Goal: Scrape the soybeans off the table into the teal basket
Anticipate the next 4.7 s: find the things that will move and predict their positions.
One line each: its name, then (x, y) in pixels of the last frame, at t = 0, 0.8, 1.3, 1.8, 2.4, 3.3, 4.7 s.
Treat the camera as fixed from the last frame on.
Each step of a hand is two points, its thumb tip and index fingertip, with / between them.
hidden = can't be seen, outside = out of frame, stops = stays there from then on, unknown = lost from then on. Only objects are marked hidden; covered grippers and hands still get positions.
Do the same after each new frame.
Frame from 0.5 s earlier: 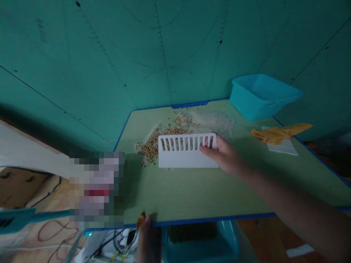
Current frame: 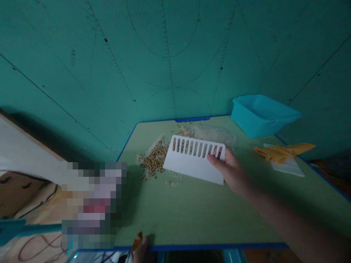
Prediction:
white slotted plastic scraper: (196, 159) (202, 152) (199, 156) (201, 154) (197, 159) (194, 168) (180, 187)
loose yellow soybeans: (156, 157) (163, 157) (162, 157) (163, 156) (162, 157) (161, 157) (167, 155)
right hand: (208, 156)/(210, 154) (214, 149)/(216, 142) (211, 153)/(213, 145) (213, 151)/(215, 144) (210, 155)/(211, 148) (207, 161)/(206, 154) (196, 176)/(194, 171)

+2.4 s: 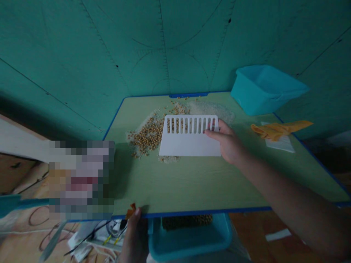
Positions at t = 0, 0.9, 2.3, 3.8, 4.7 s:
white slotted plastic scraper: (191, 136) (187, 145) (171, 163) (182, 166) (186, 140)
left hand: (144, 208)/(146, 208) (143, 208)/(146, 205) (145, 208)/(150, 200) (143, 206)/(149, 199) (145, 207)/(148, 202)
right hand: (205, 131)/(206, 124) (201, 138)/(200, 131) (189, 152)/(186, 147) (202, 159)/(198, 151) (202, 133)/(202, 127)

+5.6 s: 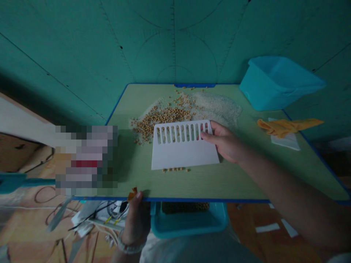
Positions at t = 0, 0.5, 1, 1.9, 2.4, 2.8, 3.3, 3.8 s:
white slotted plastic scraper: (184, 145) (182, 155) (181, 165) (220, 104) (236, 168) (214, 179) (253, 131) (253, 119)
right hand: (199, 135)/(199, 129) (197, 143)/(196, 138) (196, 151)/(194, 145) (248, 101)/(248, 92) (262, 165)/(260, 155) (236, 172)/(233, 161) (281, 133)/(286, 123) (275, 121)/(285, 117)

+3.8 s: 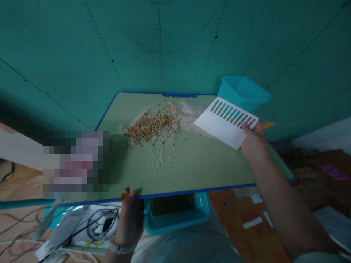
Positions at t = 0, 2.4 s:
white slotted plastic scraper: (226, 123) (208, 152)
right hand: (240, 123)/(247, 120) (225, 146)/(225, 141)

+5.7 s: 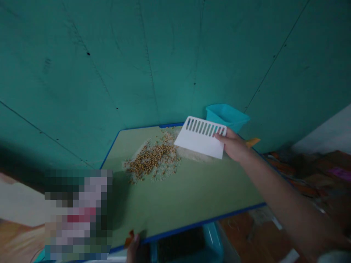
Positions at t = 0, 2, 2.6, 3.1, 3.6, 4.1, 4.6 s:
white slotted plastic scraper: (202, 137) (177, 177) (177, 181) (178, 183) (198, 150) (250, 198) (225, 184)
right hand: (214, 136)/(214, 129) (185, 164)/(186, 162) (187, 168)/(186, 163) (188, 172)/(187, 166) (215, 149)/(213, 142) (266, 191)/(263, 183) (240, 177)/(238, 171)

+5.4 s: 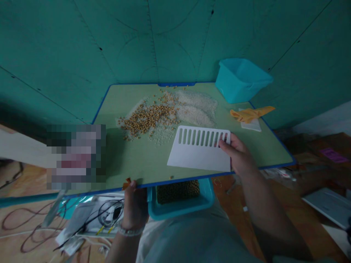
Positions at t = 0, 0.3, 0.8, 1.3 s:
white slotted plastic scraper: (201, 149) (203, 157) (208, 148) (209, 148)
teal basket containing soybeans: (180, 197) (179, 198) (172, 203) (170, 202)
left hand: (138, 180)/(147, 177) (139, 182)/(144, 184) (130, 187)/(136, 188) (132, 184)/(133, 184)
right hand: (219, 141)/(218, 139) (219, 145)/(219, 143) (226, 139)/(225, 135) (226, 138)/(225, 133)

